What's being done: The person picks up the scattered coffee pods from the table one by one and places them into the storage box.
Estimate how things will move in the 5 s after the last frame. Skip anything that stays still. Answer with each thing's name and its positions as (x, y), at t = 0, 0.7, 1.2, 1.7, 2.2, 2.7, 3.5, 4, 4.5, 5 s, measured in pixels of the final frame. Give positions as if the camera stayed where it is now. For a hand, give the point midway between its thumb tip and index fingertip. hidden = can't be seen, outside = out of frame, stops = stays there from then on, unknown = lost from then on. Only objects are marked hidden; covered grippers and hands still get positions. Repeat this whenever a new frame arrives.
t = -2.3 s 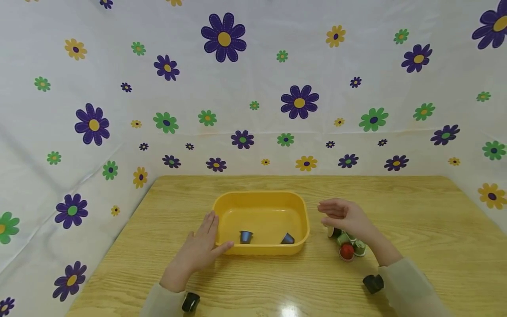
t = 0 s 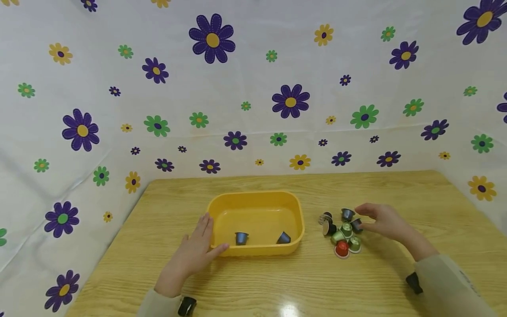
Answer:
dark blue coffee pod: (356, 226) (356, 226) (356, 228) (356, 227) (357, 221) (354, 214) (352, 210) (346, 211) (332, 213) (318, 214)
right hand: (341, 214) (340, 220) (340, 225) (340, 225) (341, 219) (338, 212) (336, 209) (330, 210) (318, 212) (305, 213)

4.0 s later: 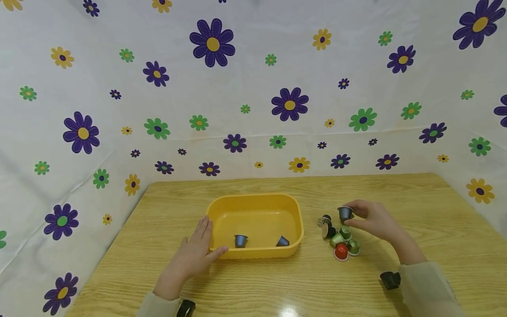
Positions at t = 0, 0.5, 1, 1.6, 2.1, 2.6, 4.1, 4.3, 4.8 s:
dark blue coffee pod: (345, 213) (332, 215) (317, 216) (300, 217) (293, 216) (290, 214) (288, 225) stops
right hand: (329, 212) (317, 214) (304, 215) (288, 215) (281, 215) (278, 213) (300, 212) (305, 212) (319, 213)

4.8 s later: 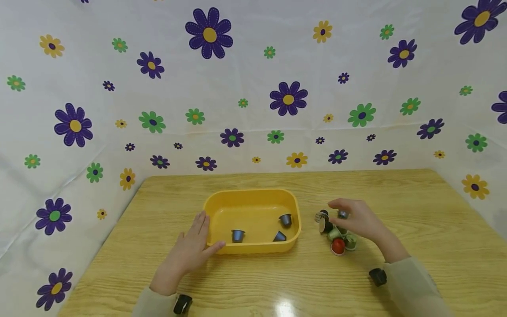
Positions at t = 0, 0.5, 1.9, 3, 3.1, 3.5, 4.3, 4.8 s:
dark blue coffee pod: (343, 213) (343, 213) (343, 213) (343, 213) (343, 213) (344, 209) (347, 203) (343, 201)
right hand: (316, 209) (323, 209) (326, 206) (326, 210) (326, 210) (326, 208) (330, 201) (326, 199)

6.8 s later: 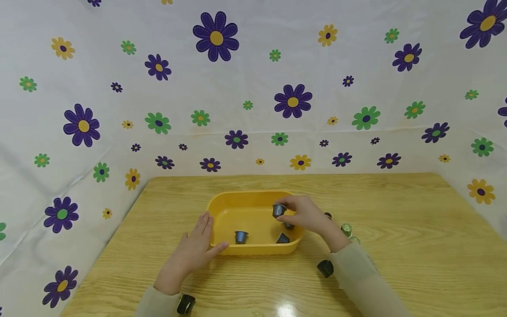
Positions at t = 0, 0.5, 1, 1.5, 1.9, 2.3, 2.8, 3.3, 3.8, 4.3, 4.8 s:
dark blue coffee pod: (279, 210) (273, 212) (265, 233) stops
right hand: (267, 209) (262, 210) (261, 211) (266, 211) (277, 210) (288, 210) (307, 212) (327, 217) (335, 220) (337, 227) (336, 235)

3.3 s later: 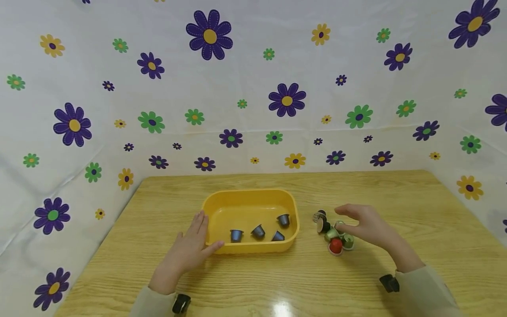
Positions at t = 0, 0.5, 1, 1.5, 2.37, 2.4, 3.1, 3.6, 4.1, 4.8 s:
light green coffee pod: (347, 242) (347, 242) (347, 242) (347, 242) (347, 239) (347, 239) (346, 230) (340, 219) (336, 214) (317, 208)
right hand: (322, 215) (329, 218) (331, 224) (330, 232) (329, 239) (329, 239) (329, 227) (323, 216) (321, 211) (303, 205)

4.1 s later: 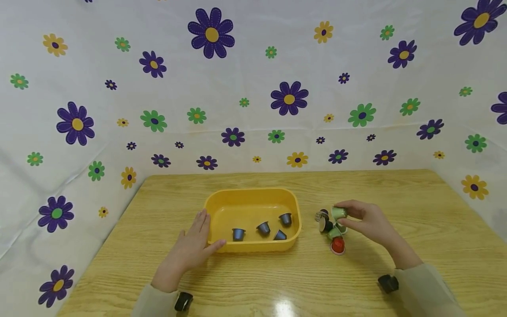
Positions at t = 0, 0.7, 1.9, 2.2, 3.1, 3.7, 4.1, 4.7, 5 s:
light green coffee pod: (338, 213) (320, 208) (283, 200) (277, 200) (270, 203) (270, 215) stops
right hand: (323, 210) (305, 204) (271, 197) (266, 198) (259, 201) stops

